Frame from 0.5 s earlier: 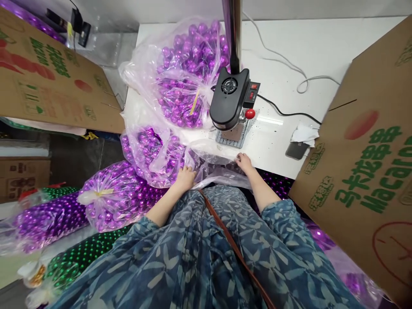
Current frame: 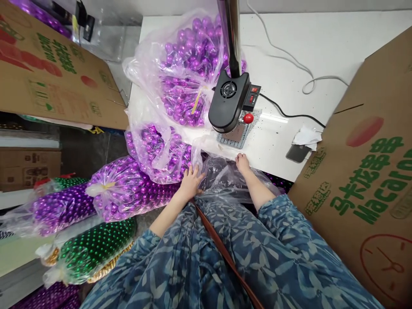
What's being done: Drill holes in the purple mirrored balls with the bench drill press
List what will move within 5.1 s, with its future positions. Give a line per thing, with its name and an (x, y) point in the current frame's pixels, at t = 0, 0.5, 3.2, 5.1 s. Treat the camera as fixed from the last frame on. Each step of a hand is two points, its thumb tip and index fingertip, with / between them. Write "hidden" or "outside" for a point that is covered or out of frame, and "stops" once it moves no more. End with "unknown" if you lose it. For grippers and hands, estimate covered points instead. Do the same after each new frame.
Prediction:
clear plastic collection bag: (220, 174) (218, 174) (228, 168) (230, 162)
left hand: (200, 193)/(204, 174) (200, 180)/(198, 172) (216, 148)/(216, 138) (225, 143)/(227, 134)

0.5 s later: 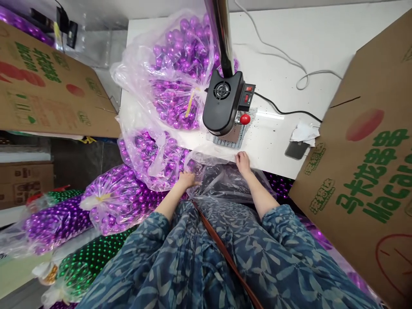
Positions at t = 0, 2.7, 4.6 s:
clear plastic collection bag: (218, 176) (227, 169) (229, 162)
left hand: (200, 183)/(197, 175) (214, 149)/(213, 139) (223, 144)/(224, 134)
right hand: (230, 158)/(235, 155) (247, 176)/(251, 178) (243, 147)/(249, 141)

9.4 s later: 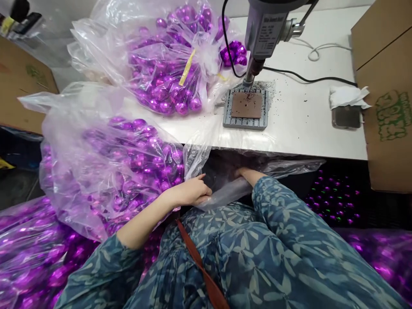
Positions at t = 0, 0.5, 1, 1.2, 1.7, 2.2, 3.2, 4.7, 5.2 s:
clear plastic collection bag: (235, 179) (236, 174) (236, 181) (255, 150) stops
purple mirrored ball: hidden hidden hidden hidden hidden hidden (208, 80) (251, 85) (256, 88)
left hand: (207, 197)/(200, 203) (222, 210)/(228, 198) (232, 175)/(235, 170) (203, 96)/(205, 96) (178, 88)/(182, 89) (142, 100)/(142, 98) (202, 74)/(207, 74) (250, 102)/(242, 92) (254, 106)/(248, 96)

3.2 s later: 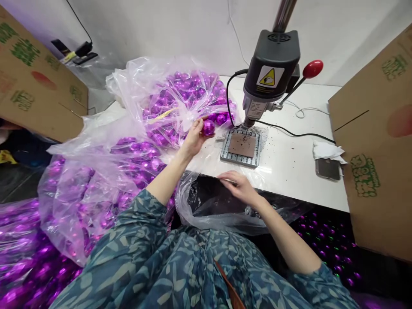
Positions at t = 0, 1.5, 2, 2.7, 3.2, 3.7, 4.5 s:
drill press lever with red knob: (312, 70) hidden hidden (307, 96) (298, 117) (294, 125) (299, 119)
purple mirrored ball: (209, 127) (242, 134) (246, 137) stops
left hand: (206, 119)/(210, 118) (243, 143)/(238, 133) (247, 147)/(243, 137) stops

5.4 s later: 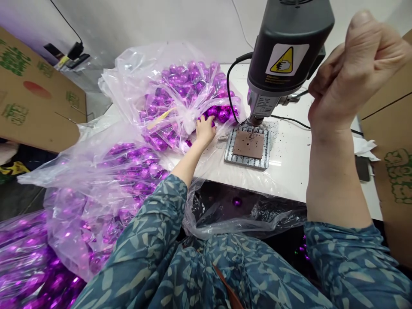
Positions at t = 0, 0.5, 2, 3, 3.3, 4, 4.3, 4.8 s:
drill press lever with red knob: (344, 69) (348, 67) (322, 115) (315, 130) (351, 58) stops
purple mirrored ball: (209, 121) (238, 132) (250, 140) (250, 140) (246, 146) hidden hidden hidden
purple mirrored ball: (223, 115) (223, 115) (223, 115) (223, 115) (223, 115) (223, 112) (227, 124) (243, 138)
left hand: (216, 127)/(215, 120) (237, 128)/(232, 127) (253, 147)/(247, 135) (253, 146)/(247, 135) (252, 153)/(244, 143) (227, 117)/(224, 109) (222, 116)/(225, 115) (244, 138)/(237, 133)
right hand: (386, 19)/(332, 77) (391, 14)/(335, 73) (328, 89)/(311, 125) (311, 108)/(301, 134) (348, 0)/(349, 52) (345, 3)/(346, 59) outside/(341, 59) (353, 11)/(344, 52)

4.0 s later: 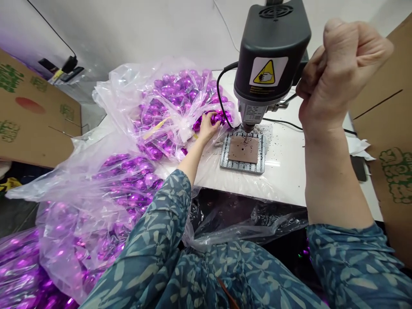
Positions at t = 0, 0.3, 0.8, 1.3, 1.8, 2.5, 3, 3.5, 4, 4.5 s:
drill press lever with red knob: (335, 67) (335, 66) (333, 64) (333, 67) (331, 69) (333, 70) (315, 118) (304, 134) (331, 76) (334, 65)
purple mirrored ball: (217, 118) (221, 131) (237, 144) (244, 143) (243, 145) (245, 145) (245, 145) (245, 145) (245, 146) (237, 219)
left hand: (222, 122)/(218, 115) (216, 123)/(219, 121) (238, 143)/(232, 138) (247, 149)/(240, 138) (246, 151)/(240, 139) (249, 152)/(242, 139) (248, 152)/(242, 139) (248, 152)/(242, 139) (248, 152)/(241, 140) (217, 127)/(218, 123)
right hand: (322, 15)/(328, 67) (321, 5)/(324, 67) (331, 21)/(326, 61) (333, 19)/(328, 59) (323, 24)/(327, 69) (329, 17)/(326, 68) (316, 96)/(304, 126) (296, 117)/(294, 138) (322, 37)/(319, 85) (329, 18)/(337, 68)

